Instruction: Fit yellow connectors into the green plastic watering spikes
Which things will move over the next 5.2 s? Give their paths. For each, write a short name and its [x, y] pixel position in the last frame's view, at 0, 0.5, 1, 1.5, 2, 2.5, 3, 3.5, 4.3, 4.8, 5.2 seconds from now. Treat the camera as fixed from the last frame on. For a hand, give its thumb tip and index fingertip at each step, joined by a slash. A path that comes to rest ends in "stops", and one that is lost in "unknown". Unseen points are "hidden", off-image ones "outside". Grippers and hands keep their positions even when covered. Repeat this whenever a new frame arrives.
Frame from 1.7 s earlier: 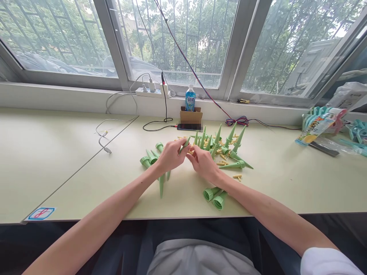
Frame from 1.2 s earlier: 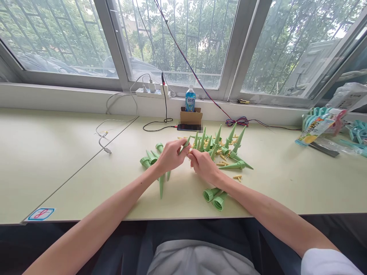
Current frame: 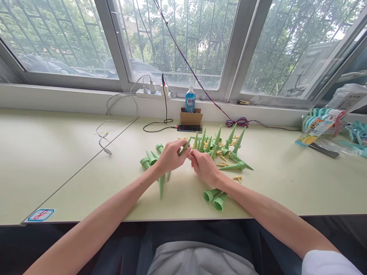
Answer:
green plastic watering spike: [185, 147] [185, 147] [185, 148] [186, 150] [189, 157] [196, 151] [192, 154] [190, 159] [196, 161] [197, 155] [200, 151]
left hand: [189, 149]/[186, 153] [189, 149]/[185, 154] [189, 149]/[185, 154] [191, 149]/[187, 156] [191, 148]/[188, 160] [181, 141]/[190, 148] [182, 153]/[186, 157] [179, 136]/[181, 133] [185, 142]/[185, 145] [176, 152]/[174, 155] [183, 147]/[183, 146]
right hand: [190, 155]/[194, 163] [190, 157]/[191, 164] [191, 156]/[190, 163] [187, 157]/[190, 165] [188, 157]/[192, 163] [192, 152]/[193, 155] [188, 156]/[187, 156] [186, 161]/[190, 164] [191, 160]/[198, 167] [193, 158]/[202, 165] [197, 152]/[201, 158]

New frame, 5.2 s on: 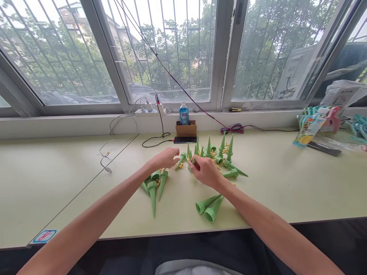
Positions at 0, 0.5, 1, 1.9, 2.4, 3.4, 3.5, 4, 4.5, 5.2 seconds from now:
green plastic watering spike: [181, 160] [182, 165] [185, 166] [186, 172] [187, 172] [183, 174] [183, 174] [175, 166] [160, 157] [159, 157]
left hand: [180, 160]/[180, 158] [180, 169]/[180, 167] [185, 170]/[186, 164] [186, 168]/[186, 170] [187, 172]/[188, 171] [188, 176]/[192, 172] [188, 174]/[191, 172] [176, 152]/[176, 155] [157, 144]/[159, 150] [152, 145]/[156, 151]
right hand: [191, 164]/[195, 169] [189, 166]/[190, 169] [191, 164]/[194, 169] [192, 163]/[191, 162] [193, 162]/[191, 156] [192, 164]/[189, 164] [192, 164]/[189, 164] [188, 170]/[184, 169] [184, 175]/[183, 178] [171, 168]/[165, 166]

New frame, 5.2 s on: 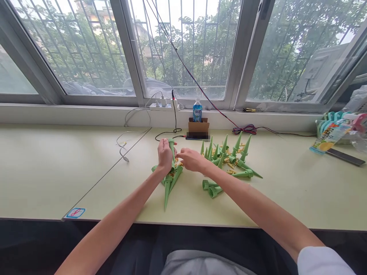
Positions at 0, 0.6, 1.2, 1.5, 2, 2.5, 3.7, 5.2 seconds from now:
green plastic watering spike: [173, 150] [174, 149] [171, 152] [172, 158] [172, 158] [176, 155] hidden hidden
bunch of green watering spikes: [169, 179] [169, 179] [169, 179] [169, 179] [169, 179] [178, 169] [194, 163] [193, 162]
green plastic watering spike: [216, 192] [216, 192] [216, 192] [216, 192] [216, 192] [216, 192] [222, 186] [248, 171]
yellow plastic connector: [247, 185] [247, 185] [247, 185] [247, 185] [247, 185] [243, 184] [231, 186] [231, 186]
left hand: [167, 138]/[171, 143] [169, 138]/[172, 143] [171, 141]/[172, 142] [178, 144]/[175, 146] [169, 184]/[163, 160] [174, 179]/[174, 154] [182, 144]/[178, 145] [190, 152]/[187, 155]
right hand: [183, 161]/[178, 159] [184, 161]/[179, 159] [216, 173]/[204, 173] [243, 175]/[237, 173] [253, 188]/[247, 180] [246, 185]/[242, 183] [203, 201]/[197, 201] [203, 199]/[201, 202]

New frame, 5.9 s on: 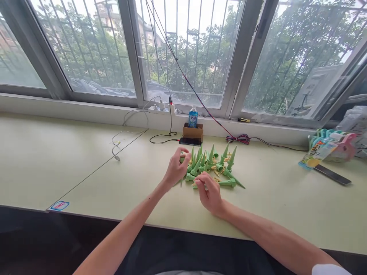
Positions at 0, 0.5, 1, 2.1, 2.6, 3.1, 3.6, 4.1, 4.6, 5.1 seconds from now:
green plastic watering spike: [182, 164] [186, 170] [186, 169] [191, 174] [194, 172] [194, 169] [194, 170] [195, 170] [198, 172] [199, 172]
yellow plastic connector: [196, 179] [202, 168] [198, 167] [198, 168] [200, 167] [201, 166] [202, 166] [201, 167] [204, 167] [205, 167]
left hand: [192, 154]/[189, 155] [186, 154]/[187, 158] [188, 152]/[189, 161] [198, 160]/[197, 167] [197, 158]/[194, 165] [196, 159]/[194, 164] [198, 160]/[196, 164] [197, 159]/[196, 164] [197, 162]/[199, 165] [200, 163]/[201, 165]
right hand: [199, 180]/[195, 185] [206, 170]/[202, 169] [202, 171]/[197, 169] [200, 172]/[197, 172] [203, 170]/[199, 170] [203, 170]/[200, 171] [205, 169]/[201, 170] [204, 169]/[201, 170] [207, 167]/[207, 177] [207, 166]/[208, 176]

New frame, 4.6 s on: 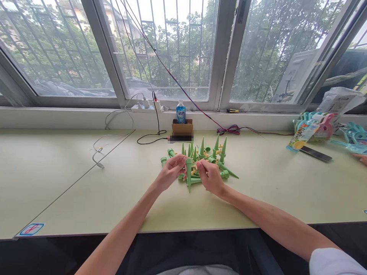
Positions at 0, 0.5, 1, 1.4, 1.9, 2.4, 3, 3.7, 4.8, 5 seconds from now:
green plastic watering spike: [189, 170] [190, 170] [188, 171] [187, 171] [186, 173] [189, 170] [192, 170] [192, 163] stops
left hand: [187, 160]/[190, 162] [190, 160]/[192, 162] [194, 172]/[190, 165] [195, 171]/[189, 167] [193, 165]/[184, 169] [193, 164]/[188, 159] [195, 169]/[190, 167] [185, 157]/[186, 178] [193, 165]/[193, 170] [194, 166]/[198, 163]
right hand: [198, 163]/[199, 173] [199, 162]/[200, 173] [197, 164]/[202, 176] [197, 164]/[196, 176] [193, 170]/[192, 175] [196, 166]/[195, 171] [197, 164]/[203, 174] stops

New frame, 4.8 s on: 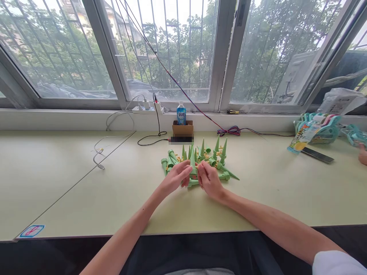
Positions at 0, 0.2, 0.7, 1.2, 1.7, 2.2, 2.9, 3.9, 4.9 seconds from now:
green plastic watering spike: [193, 164] [194, 164] [194, 163] [191, 167] [193, 171] [195, 172] [190, 168] [193, 166] [194, 168]
left hand: [193, 167]/[194, 171] [194, 168]/[199, 164] [196, 170]/[198, 162] [189, 161]/[184, 180] [193, 167]/[188, 177] [196, 174]/[189, 177] [189, 159]/[189, 186] [197, 176]/[190, 177] [194, 173]/[197, 169]

